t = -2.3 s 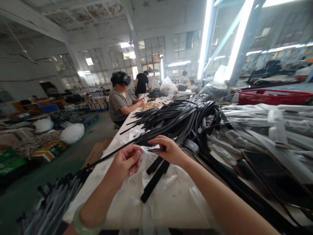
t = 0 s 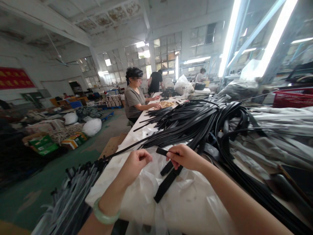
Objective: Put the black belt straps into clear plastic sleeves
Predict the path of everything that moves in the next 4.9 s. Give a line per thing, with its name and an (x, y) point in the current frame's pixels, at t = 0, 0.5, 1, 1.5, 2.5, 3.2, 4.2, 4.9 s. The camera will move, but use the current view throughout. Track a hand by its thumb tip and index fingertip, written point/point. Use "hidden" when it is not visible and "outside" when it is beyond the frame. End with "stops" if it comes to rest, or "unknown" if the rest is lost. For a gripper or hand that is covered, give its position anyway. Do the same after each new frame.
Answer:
black belt strap: (164, 152) (163, 156) (163, 155) (162, 159) stops
right hand: (165, 155)/(169, 162) (165, 158)/(173, 161) (167, 157)/(173, 161) (166, 161)/(173, 165) stops

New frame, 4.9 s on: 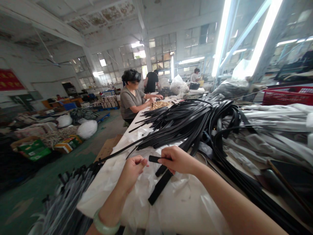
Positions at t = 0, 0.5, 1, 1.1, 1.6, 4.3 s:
black belt strap: (155, 159) (156, 167) (157, 169) (156, 168) (158, 168) hidden
clear plastic sleeve: (145, 167) (147, 174) (148, 174) (148, 174) (150, 175) hidden
left hand: (149, 158)/(148, 167) (152, 169)/(150, 174) (153, 173)/(152, 171) (153, 173)/(152, 172) (155, 173)/(156, 172) unknown
right hand: (160, 162)/(167, 166) (161, 170)/(168, 171) (163, 172)/(171, 173) (163, 172)/(171, 173) (164, 171)/(172, 172) (136, 174)/(132, 167)

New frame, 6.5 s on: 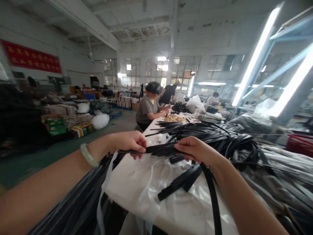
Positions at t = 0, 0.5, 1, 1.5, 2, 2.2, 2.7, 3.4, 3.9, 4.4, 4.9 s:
black belt strap: (164, 149) (155, 166) (162, 172) (171, 184) (168, 172) (163, 183) (170, 184) (161, 195) (152, 183) (146, 193) (140, 194)
clear plastic sleeve: (112, 166) (100, 190) (116, 205) (126, 222) (138, 228) (134, 224) (142, 206) (130, 230) outside (107, 226) outside
left hand: (148, 155)/(144, 155) (137, 170)/(144, 164) (146, 184)/(157, 175) (150, 217)/(147, 217) (163, 208)/(158, 206) (165, 206)/(157, 204) (134, 218)/(132, 227) (158, 209)/(156, 210) (144, 202)/(135, 218) (138, 199)/(131, 211) (132, 205)/(121, 218)
right hand: (173, 146)/(178, 157) (165, 163)/(177, 167) (168, 168)/(178, 171) (182, 172)/(190, 173) (175, 166)/(172, 166) (164, 177)/(162, 179) (175, 183)/(182, 184) (159, 204)/(164, 206) (159, 182)/(163, 187) (160, 185)/(158, 191) (149, 198)/(145, 196)

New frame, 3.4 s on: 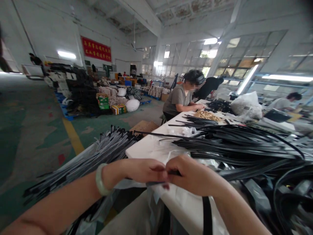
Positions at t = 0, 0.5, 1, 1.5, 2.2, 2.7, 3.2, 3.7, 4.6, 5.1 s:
black belt strap: (172, 173) (165, 160) (158, 165) (153, 164) (151, 169) (153, 168) (162, 158) (166, 157) (170, 143) (82, 120)
clear plastic sleeve: (139, 183) (118, 180) (124, 171) (105, 170) (125, 169) (122, 167) (132, 157) (139, 159) (155, 158) (76, 128)
left hand: (166, 180)/(164, 183) (155, 170)/(145, 179) (150, 164)/(143, 172) (145, 169)/(134, 173) (153, 168)/(144, 171) (150, 169)/(142, 171) (158, 160)/(149, 164) (164, 158)/(155, 162) (176, 144)/(174, 152) (73, 140)/(78, 144)
right hand: (169, 179)/(173, 183) (173, 163)/(175, 169) (173, 166)/(170, 170) (160, 170)/(156, 168) (154, 168)/(159, 172) (156, 166)/(162, 176) (168, 161)/(174, 168) (171, 156)/(176, 162) (177, 137)/(178, 145) (184, 131)/(180, 127)

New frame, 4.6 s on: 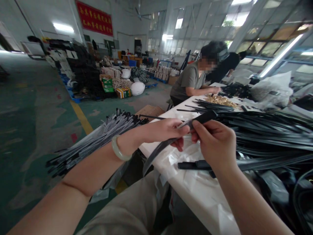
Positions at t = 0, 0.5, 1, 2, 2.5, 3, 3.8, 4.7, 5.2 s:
black belt strap: (183, 129) (78, 97) (113, 126) hidden hidden hidden hidden hidden hidden
clear plastic sleeve: (164, 144) (72, 107) (110, 130) hidden hidden hidden hidden hidden hidden
clear plastic sleeve: hidden hidden hidden (184, 125) (167, 134) (148, 145) (158, 140) (161, 151) (164, 153)
left hand: (194, 130)/(188, 139) (70, 121)/(77, 125) (130, 107)/(127, 105) (180, 125)/(182, 129) unknown
right hand: (194, 121)/(193, 131) (205, 114)/(197, 110) (261, 96)/(247, 94) (196, 149)/(190, 125) (186, 157)/(178, 144) (183, 161)/(167, 127) (174, 138)/(176, 130) (210, 143)/(204, 136) (209, 126)/(205, 128)

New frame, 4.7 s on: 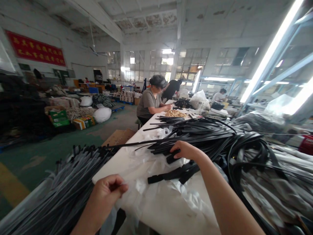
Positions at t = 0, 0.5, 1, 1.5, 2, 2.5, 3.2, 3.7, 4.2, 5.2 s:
black belt strap: (174, 157) (167, 159) (134, 176) (134, 182) (137, 183) (138, 179) (140, 174) (142, 170) (149, 162) (129, 179)
clear plastic sleeve: (130, 193) (133, 193) (129, 193) (131, 190) (128, 192) (133, 190) (135, 184) (137, 180) (140, 171) (121, 195)
left hand: (130, 185)/(122, 193) (133, 186)/(125, 192) (131, 182)/(124, 188) (133, 182)/(132, 186) (126, 193)/(126, 203) (133, 183)/(135, 188) (139, 179)/(142, 183) (140, 174)/(140, 181) (143, 170)/(143, 176) (117, 206)/(118, 216)
right hand: (176, 158)/(170, 153) (163, 149)/(162, 151) (142, 176)/(145, 177) (143, 179)/(145, 182) (148, 178)/(152, 178) (148, 175)/(152, 177) (148, 165)/(152, 171) (147, 163)/(149, 167) (153, 153)/(157, 159) (141, 163)/(147, 169)

